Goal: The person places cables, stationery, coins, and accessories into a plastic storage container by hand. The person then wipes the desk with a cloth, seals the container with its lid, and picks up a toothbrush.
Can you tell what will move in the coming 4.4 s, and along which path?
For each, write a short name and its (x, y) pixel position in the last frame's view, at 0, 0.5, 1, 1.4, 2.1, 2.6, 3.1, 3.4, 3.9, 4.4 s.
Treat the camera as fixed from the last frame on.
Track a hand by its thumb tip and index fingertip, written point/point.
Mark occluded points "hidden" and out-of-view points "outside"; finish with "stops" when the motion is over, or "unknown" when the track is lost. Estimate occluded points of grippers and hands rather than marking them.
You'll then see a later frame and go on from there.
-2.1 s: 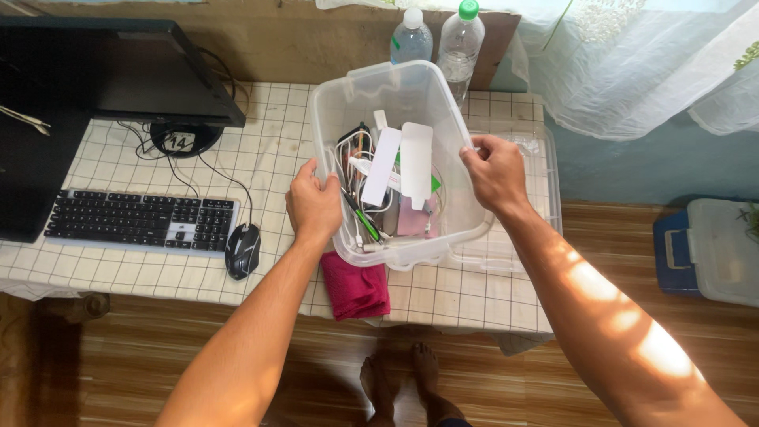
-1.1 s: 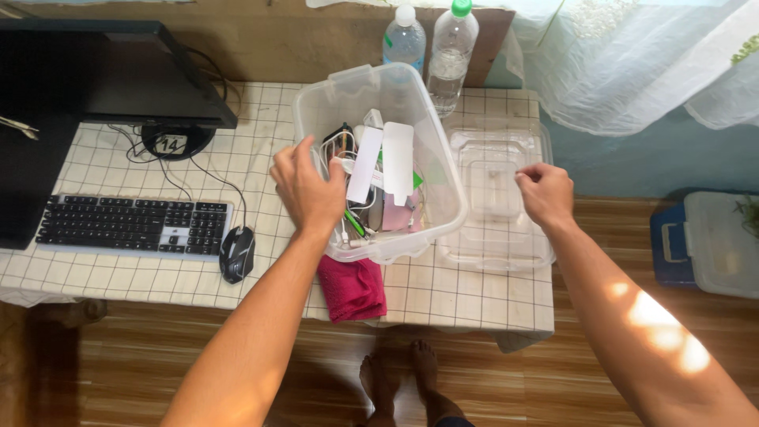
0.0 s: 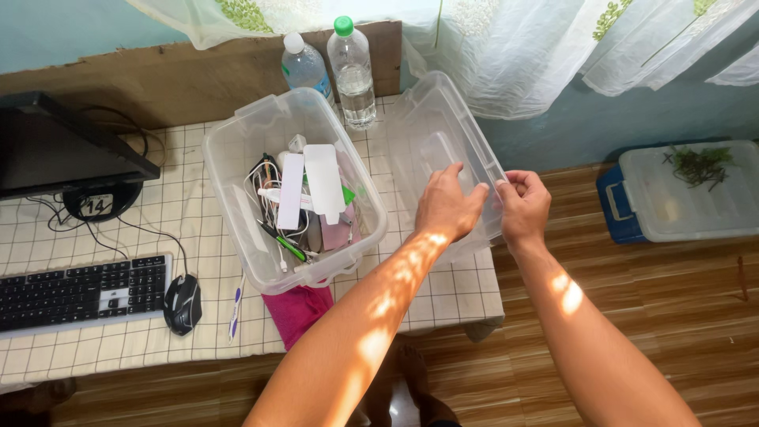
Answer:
clear plastic storage container: (295, 192) (295, 192) (295, 192) (295, 192) (295, 192) (303, 196) (352, 196) (377, 189) (393, 187) (399, 181)
clear plastic lid with handle: (445, 160) (431, 118) (337, 141) (307, 182) (306, 181) (305, 181) (356, 184) (382, 177) (397, 178) (401, 172)
left hand: (483, 186)/(456, 163) (453, 142)/(420, 118) (275, 174)/(242, 137) (244, 224)/(214, 206) (242, 214)/(215, 206) (239, 212)/(231, 208) (303, 230)/(288, 238) (360, 238)/(349, 245) (388, 251)/(387, 263) (303, 151)/(280, 145)
right hand: (498, 183)/(500, 180) (451, 217)/(474, 187) (433, 144)/(436, 121) (364, 181)/(368, 152) (347, 180)/(356, 150) (345, 177)/(355, 152) (387, 153)/(382, 130) (398, 128)/(387, 112) (405, 121)/(401, 91) (470, 137)/(481, 139)

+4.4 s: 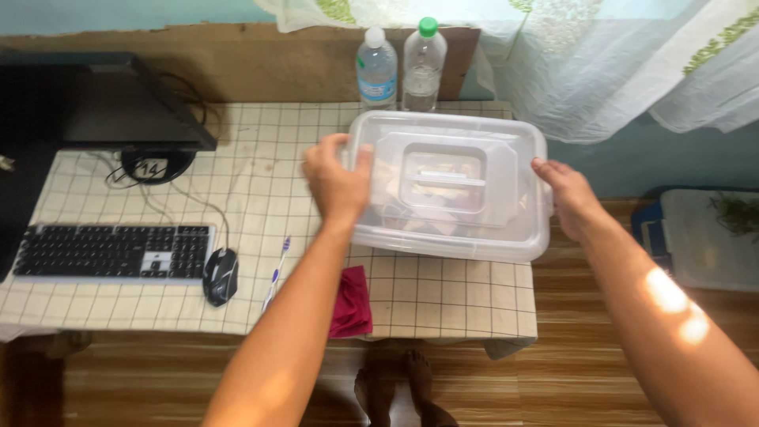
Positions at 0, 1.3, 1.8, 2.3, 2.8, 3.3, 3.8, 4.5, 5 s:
clear plastic storage container: (448, 192) (441, 191) (442, 190) (441, 198) (446, 198) (446, 198) (446, 198) (435, 197) (442, 207)
clear plastic lid with handle: (449, 183) (442, 182) (443, 180) (443, 189) (450, 190) (450, 190) (450, 190) (437, 188) (443, 199)
white and purple toothbrush: (276, 273) (276, 273) (276, 273) (276, 269) (275, 266) (272, 264) (282, 178) (416, 135) (483, 136)
left hand: (370, 153)/(347, 144) (355, 151)/(333, 167) (354, 152)/(334, 163) (284, 194)/(279, 198) (251, 263)/(245, 255) (259, 272)/(256, 266) (259, 181)/(259, 176) (326, 173)/(317, 166) (335, 190)/(335, 195)
right hand: (534, 160)/(540, 161) (525, 167)/(537, 175) (528, 166)/(539, 172) (483, 157)/(530, 120) (306, 203)/(297, 168) (264, 254)/(260, 237) (267, 223)/(272, 193) (422, 154)/(416, 141) (487, 155)/(483, 155)

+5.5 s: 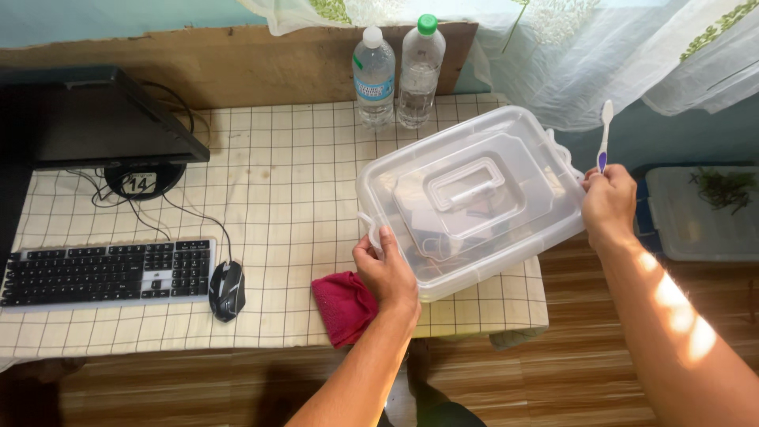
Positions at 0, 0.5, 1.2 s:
clear plastic storage container: (470, 206) (467, 208) (500, 171)
clear plastic lid with handle: (471, 198) (468, 200) (504, 160)
white and purple toothbrush: (604, 148) (615, 189) (625, 95)
left hand: (383, 230)/(378, 234) (377, 152)/(356, 137) (442, 153)/(429, 157)
right hand: (596, 174)/(587, 174) (595, 203)/(587, 209) (610, 113)/(616, 113)

